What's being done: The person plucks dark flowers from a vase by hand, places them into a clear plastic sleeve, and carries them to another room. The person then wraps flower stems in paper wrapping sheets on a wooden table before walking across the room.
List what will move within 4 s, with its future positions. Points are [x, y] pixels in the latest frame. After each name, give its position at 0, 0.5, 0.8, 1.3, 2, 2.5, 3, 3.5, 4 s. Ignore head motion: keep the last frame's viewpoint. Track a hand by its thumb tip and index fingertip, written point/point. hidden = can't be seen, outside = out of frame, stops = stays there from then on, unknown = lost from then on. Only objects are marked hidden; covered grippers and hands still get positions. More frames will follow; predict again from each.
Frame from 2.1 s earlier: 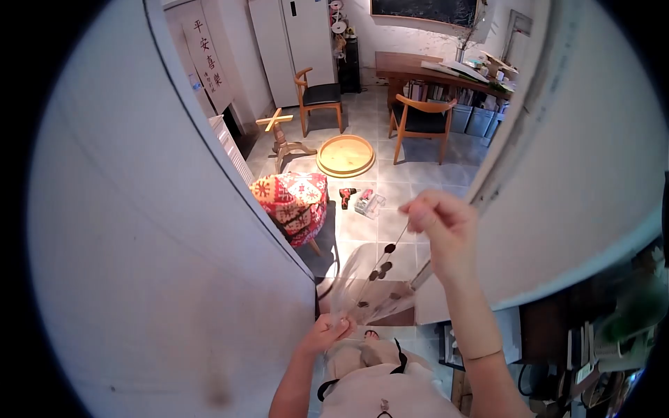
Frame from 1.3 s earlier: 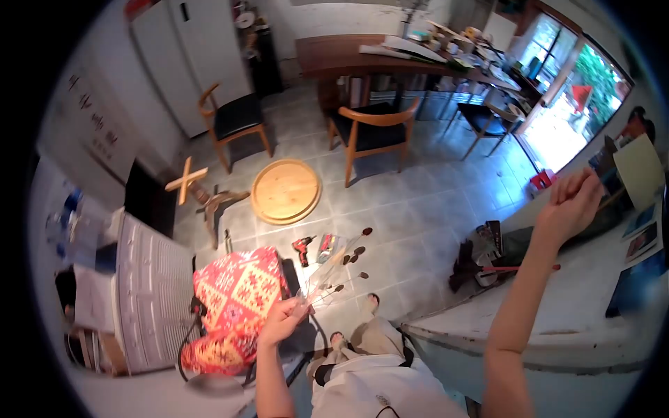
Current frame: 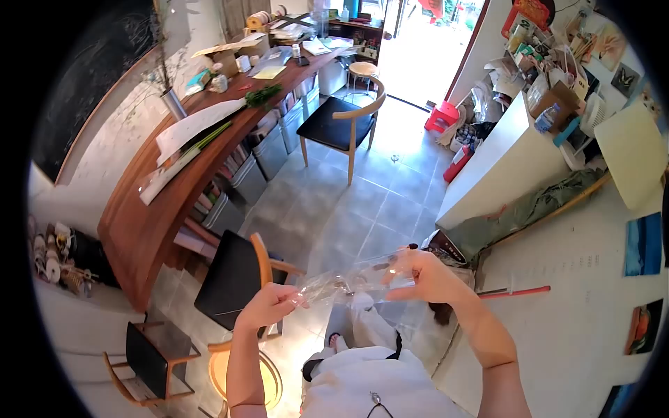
clear plastic flower sleeve: [350, 282] [331, 141] [306, 100] [274, 72] [239, 67] [226, 74] [231, 73] [221, 70] [203, 69]
bunch of thin dark-headed flower stems: [347, 283] [329, 142] [304, 99] [274, 72] [238, 68] [225, 75] [229, 74] [218, 72] [204, 70]
left hand: [302, 300]/[305, 306] [294, 153]/[298, 160] [272, 109]/[275, 114] [246, 78]/[250, 82] [222, 73]/[223, 75] [209, 81]/[211, 84] [215, 77]/[218, 81] [210, 75]/[213, 78] [203, 72]/[209, 75]
right hand: [392, 294]/[389, 281] [362, 111]/[360, 101] [328, 66]/[324, 58] [292, 31]/[290, 26] [259, 27]/[258, 25] [244, 36]/[244, 34] [254, 35]/[254, 34] [305, 16]/[306, 18] [290, 45]/[291, 45]

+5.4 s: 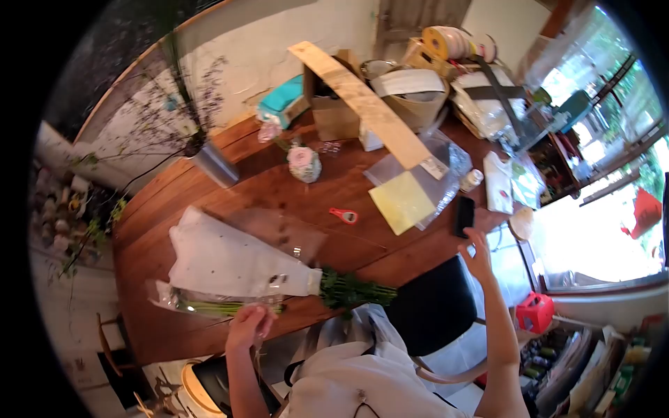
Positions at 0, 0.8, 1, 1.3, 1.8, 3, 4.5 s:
clear plastic flower sleeve: [270, 256] [298, 269] [306, 276] [329, 286] [323, 284] [336, 314] [205, 328]
bunch of thin dark-headed flower stems: [272, 274] [295, 291] [299, 291] [321, 295] [332, 289] [338, 312] hidden
left hand: [261, 307]/[272, 317] [263, 289]/[283, 315] [271, 289]/[289, 314] [279, 299]/[289, 320] [273, 298]/[286, 316] [297, 311]/[309, 330] [199, 353]/[211, 361]
right hand: [464, 245]/[466, 233] [357, 235]/[351, 231] [367, 239]/[359, 235] [371, 260]/[364, 256] [371, 283]/[363, 275] [330, 328]/[324, 327] [493, 176]/[492, 177]

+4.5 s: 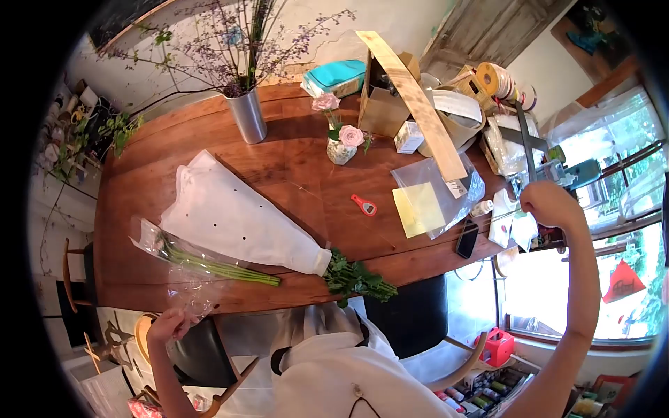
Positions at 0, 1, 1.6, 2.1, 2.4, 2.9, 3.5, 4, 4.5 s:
clear plastic flower sleeve: [197, 284] [259, 299] [301, 286] [299, 292] [299, 294] [296, 267] [308, 284] [326, 322] [321, 324]
left hand: [184, 312]/[195, 324] [238, 323]/[242, 330] [260, 312]/[260, 320] [259, 316]/[261, 326] [263, 317]/[265, 326] [263, 306]/[265, 317] [272, 310]/[272, 317] [288, 328]/[288, 326] [300, 323]/[311, 329]
right hand: [528, 208]/[526, 209] [289, 268]/[283, 270] [355, 277]/[351, 276] [366, 289]/[362, 289] [359, 293]/[352, 284] [359, 296]/[361, 287] [367, 288]/[363, 281] [367, 323]/[340, 313] [335, 339]/[333, 330]

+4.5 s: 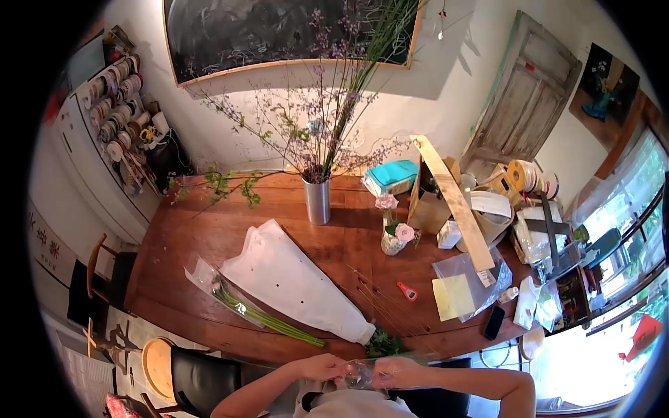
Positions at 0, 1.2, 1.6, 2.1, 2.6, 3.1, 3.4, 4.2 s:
clear plastic flower sleeve: [366, 373] [377, 376] [373, 365] [329, 353] [325, 345] [360, 348] [358, 353] [364, 372]
left hand: [350, 369]/[356, 377] [354, 374]/[354, 370] [336, 370]/[341, 365] [293, 351]/[301, 357] [279, 356]/[285, 356] [312, 360]/[320, 359] [308, 361]/[316, 359] [318, 371]/[326, 367]
right hand: [376, 386]/[374, 380] [375, 381]/[371, 385] [410, 356]/[406, 359] [468, 320]/[465, 324] [454, 332]/[454, 330] [400, 355]/[393, 354] [423, 340]/[419, 340] [370, 381]/[357, 370]

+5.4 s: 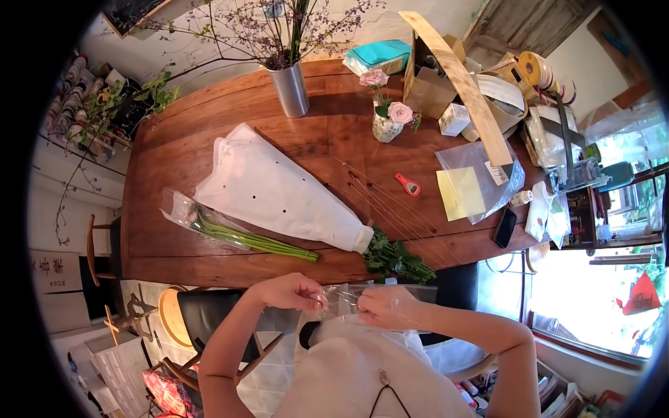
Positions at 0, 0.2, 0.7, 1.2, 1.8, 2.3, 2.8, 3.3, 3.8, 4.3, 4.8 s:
clear plastic flower sleeve: [366, 303] [372, 298] [385, 267] [343, 282] [295, 235] [475, 240] hidden hidden hidden hidden hidden
bunch of pink flowers with green stems in cellophane: [243, 239] [243, 239] [243, 239] [243, 239] [243, 239] [243, 239] [243, 239] [243, 239] [243, 239] [214, 232] [194, 228]
small white perforated paper wrapper: hidden hidden hidden hidden hidden hidden hidden hidden [196, 232] [181, 227] [163, 216]
left hand: [317, 309]/[325, 306] [314, 306]/[323, 302] [318, 293]/[332, 286] [289, 305]/[302, 305] [276, 304]/[274, 274] [413, 292]/[422, 275] [451, 271]/[455, 264] [394, 266]/[395, 258] [241, 253]/[233, 255] [213, 234]/[214, 233] [189, 240]/[193, 236]
right hand: [363, 315]/[368, 308] [378, 308]/[379, 303] [370, 288]/[362, 277] [461, 240]/[460, 243] [386, 195]/[388, 193] [465, 273]/[454, 267] [483, 397]/[490, 397] [476, 187]/[475, 181] [299, 209]/[300, 195] [238, 254]/[236, 233] [208, 251]/[203, 230]

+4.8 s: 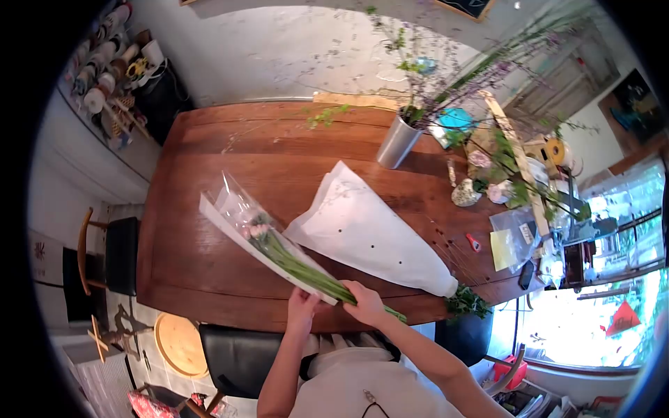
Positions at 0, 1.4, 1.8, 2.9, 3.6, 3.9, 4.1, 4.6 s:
bunch of pink flowers with green stems in cellophane: [301, 272] [347, 297] [333, 319] [348, 291] [328, 294] stops
small white perforated paper wrapper: [261, 254] [290, 337] [301, 349] [191, 249] [218, 274] stops
left hand: [317, 290]/[317, 284] [294, 408]/[297, 416] [208, 363]/[196, 341] [187, 316]/[187, 310] [285, 407]/[285, 401] outside outside outside
right hand: [346, 302]/[342, 280] [387, 305]/[380, 285] [398, 319]/[391, 299] [384, 308]/[387, 296] [306, 366]/[296, 362] outside outside [216, 414]/[216, 413]

